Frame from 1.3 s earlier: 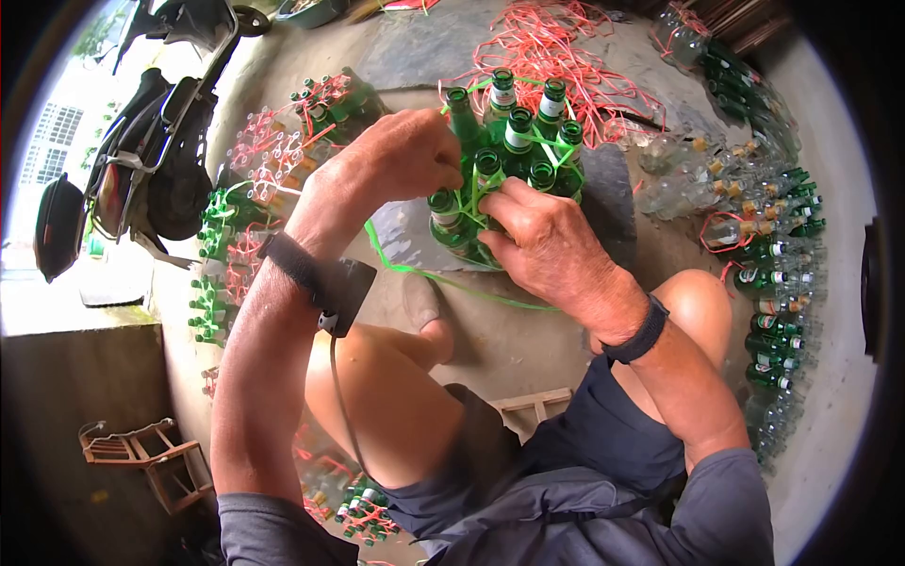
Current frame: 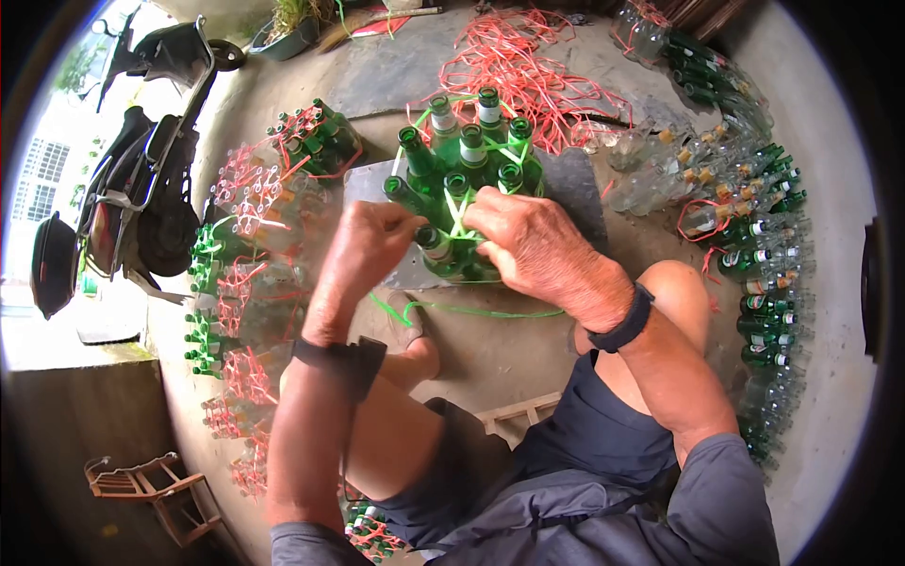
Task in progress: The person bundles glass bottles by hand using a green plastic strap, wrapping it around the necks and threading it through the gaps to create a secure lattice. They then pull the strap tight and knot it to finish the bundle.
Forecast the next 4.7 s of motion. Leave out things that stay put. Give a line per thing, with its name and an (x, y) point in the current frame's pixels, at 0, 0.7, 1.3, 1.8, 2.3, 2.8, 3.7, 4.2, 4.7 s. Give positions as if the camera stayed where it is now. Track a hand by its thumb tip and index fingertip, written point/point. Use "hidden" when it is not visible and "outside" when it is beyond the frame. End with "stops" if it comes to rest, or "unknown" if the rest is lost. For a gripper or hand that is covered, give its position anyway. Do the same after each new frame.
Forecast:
green plastic strap: (455, 226) (497, 214) (489, 235) (487, 241) (483, 246) (486, 242) (473, 236) (467, 233) (476, 235)
left hand: (418, 224)/(414, 226) (486, 235)/(484, 245) (476, 248)/(472, 241) (478, 255)/(475, 253) (477, 262)/(479, 262) (475, 252)/(479, 249) (470, 235)/(474, 250) stops
right hand: (487, 243)/(473, 226) (553, 203)/(532, 195) (554, 211)/(531, 198) (559, 212)/(532, 194) (555, 209)/(529, 195) (557, 210)/(523, 196) (504, 224)/(476, 232) (498, 241)/(488, 235) (503, 207)/(500, 202)

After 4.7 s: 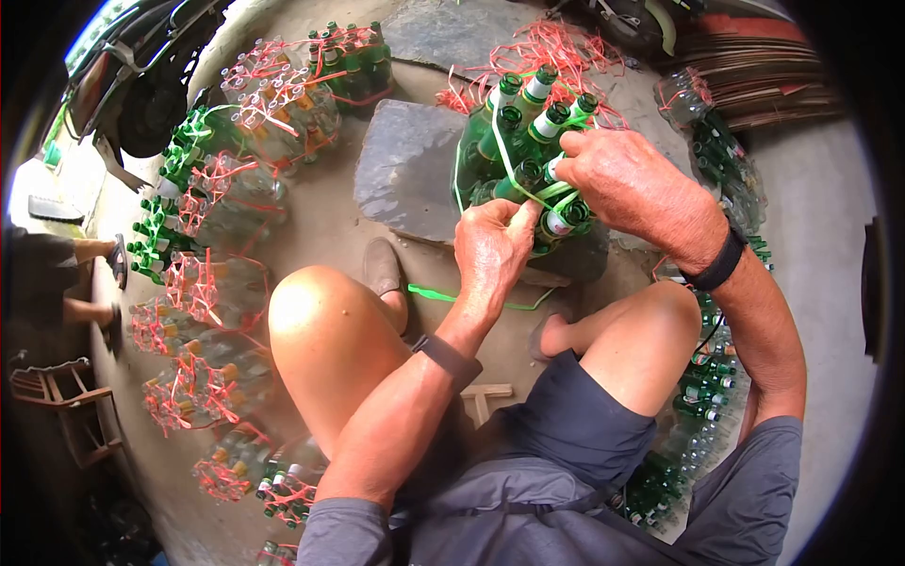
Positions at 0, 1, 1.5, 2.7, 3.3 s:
left hand: (533, 202)/(526, 218) (543, 210)/(546, 217) (543, 207)/(545, 217) (540, 208)/(544, 220) (534, 213)/(538, 223)
right hand: (585, 187)/(583, 182) (587, 164)/(594, 157) (586, 150)/(586, 144) (573, 149)/(567, 153) (571, 146)/(561, 153)

